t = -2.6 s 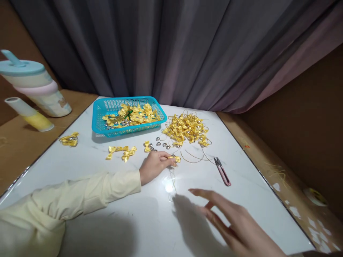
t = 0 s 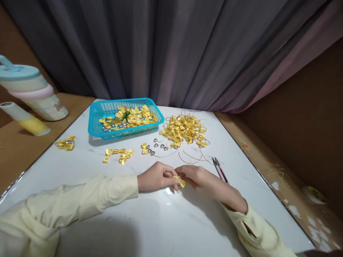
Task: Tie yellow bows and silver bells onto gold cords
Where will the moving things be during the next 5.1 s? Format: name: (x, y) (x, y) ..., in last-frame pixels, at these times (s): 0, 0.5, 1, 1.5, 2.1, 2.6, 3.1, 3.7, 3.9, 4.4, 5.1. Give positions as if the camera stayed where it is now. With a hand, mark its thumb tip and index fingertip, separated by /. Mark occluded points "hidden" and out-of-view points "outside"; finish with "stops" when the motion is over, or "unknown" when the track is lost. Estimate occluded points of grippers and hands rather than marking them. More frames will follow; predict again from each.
yellow bow with silver bell and cord loop: (180, 181) (179, 180) (177, 181) (179, 177) (178, 180) (180, 177) (178, 171) (177, 181) (176, 177) (175, 170) (176, 169)
pink thread snips: (220, 171) (220, 171) (220, 171) (220, 171) (220, 171) (220, 171) (220, 171) (220, 171) (220, 171) (225, 172) (197, 177)
needle with thin yellow thread: (177, 176) (181, 173) (180, 173) (180, 171) (179, 172) (180, 169) (181, 164) (184, 164) hidden hidden hidden
left hand: (183, 182)/(179, 186) (182, 180)/(179, 184) (181, 182)/(179, 184) (181, 178)/(179, 181) (180, 183)/(177, 185) (182, 177)/(179, 182) (180, 164)/(179, 165) (184, 174)/(181, 178) (182, 170)/(183, 174) (178, 161)/(182, 169) (179, 161)/(183, 162)
right hand: (186, 179)/(175, 178) (202, 177)/(185, 181) (199, 177)/(188, 181) (196, 176)/(184, 177) (185, 173)/(185, 180) (192, 174)/(186, 178) (197, 172)/(188, 173) (197, 158)/(191, 147) (218, 162)/(221, 166) (231, 176)/(229, 181) (197, 180)/(196, 182)

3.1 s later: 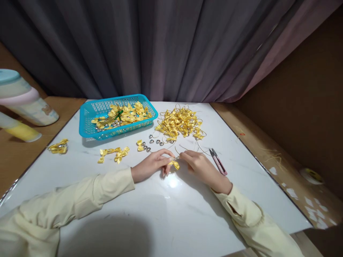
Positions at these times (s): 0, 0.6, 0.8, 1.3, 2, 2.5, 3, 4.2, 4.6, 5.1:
yellow bow with silver bell and cord loop: (174, 165) (174, 175) (172, 171) (170, 164) (172, 163) (172, 163) (169, 163) (173, 161) stops
pink thread snips: (218, 162) (218, 162) (218, 162) (222, 162) (190, 169) (185, 166) (179, 167) (175, 161) (175, 161) (189, 168)
left hand: (175, 158)/(175, 159) (179, 167)/(177, 172) (177, 163)/(178, 167) (173, 154)/(177, 162) (173, 154)/(178, 155) (172, 154)/(178, 156) (172, 155)/(178, 156) (171, 150)/(171, 159) (172, 152)/(168, 162) (172, 151)/(169, 161)
right hand: (193, 164)/(184, 165) (192, 150)/(185, 140) (214, 152)/(218, 156) (229, 165)/(227, 170) (192, 172)/(192, 173) (186, 166)/(184, 172) (179, 166)/(177, 172) (177, 168)/(175, 168) (178, 170)/(175, 167) (187, 170)/(187, 170)

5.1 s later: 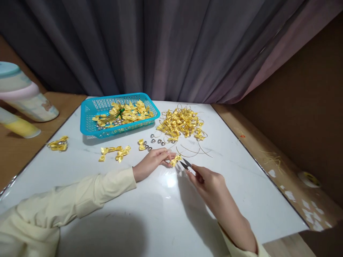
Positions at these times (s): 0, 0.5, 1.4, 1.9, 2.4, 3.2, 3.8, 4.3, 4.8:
yellow bow with silver bell and cord loop: (175, 160) (177, 163) (173, 161) (172, 160) (175, 159) (174, 161) (171, 154) stops
pink thread snips: (191, 168) (202, 173) hidden hidden hidden (216, 182) (216, 182) hidden hidden
left hand: (174, 151)/(171, 161) (162, 157)/(163, 152) (174, 161)/(175, 161) (177, 160)/(176, 164) (176, 160)/(175, 163) (176, 162)/(175, 162) (173, 154)/(172, 154) (172, 152)/(173, 153) (172, 156)/(169, 151)
right hand: (189, 170)/(188, 171) (200, 169)/(196, 167) (181, 159)/(176, 159) (186, 158)/(177, 159) (184, 156)/(178, 151) (181, 157)/(175, 146) (183, 157)/(175, 146) (182, 159)/(175, 148) (176, 157)/(173, 156)

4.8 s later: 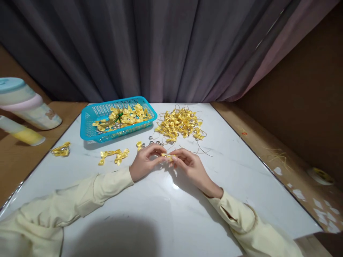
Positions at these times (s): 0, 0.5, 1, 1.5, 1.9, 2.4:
left hand: (168, 157)/(165, 153) (164, 152)/(165, 157) (166, 155)/(164, 162) (164, 153)/(165, 160) (166, 158)/(167, 162) (166, 160)/(169, 164)

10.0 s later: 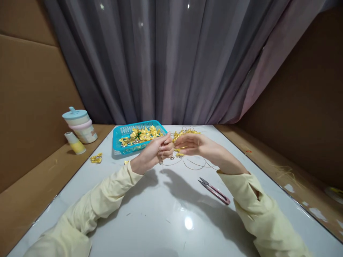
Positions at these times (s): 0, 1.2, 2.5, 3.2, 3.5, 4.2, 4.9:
needle with thin yellow thread: (163, 157) (169, 179) (178, 142) (179, 149) (180, 147) (178, 145) (171, 172)
left hand: (171, 132)/(166, 144) (187, 146)/(185, 163) (179, 142)/(184, 143) (182, 149)/(180, 156) (183, 145)/(181, 152) (179, 142)/(178, 147) (169, 173)/(170, 177)
right hand: (180, 152)/(174, 145) (174, 164)/(178, 172) (181, 140)/(186, 150) (179, 149)/(177, 153) (178, 150)/(177, 155) (181, 149)/(175, 147) (171, 172)/(167, 175)

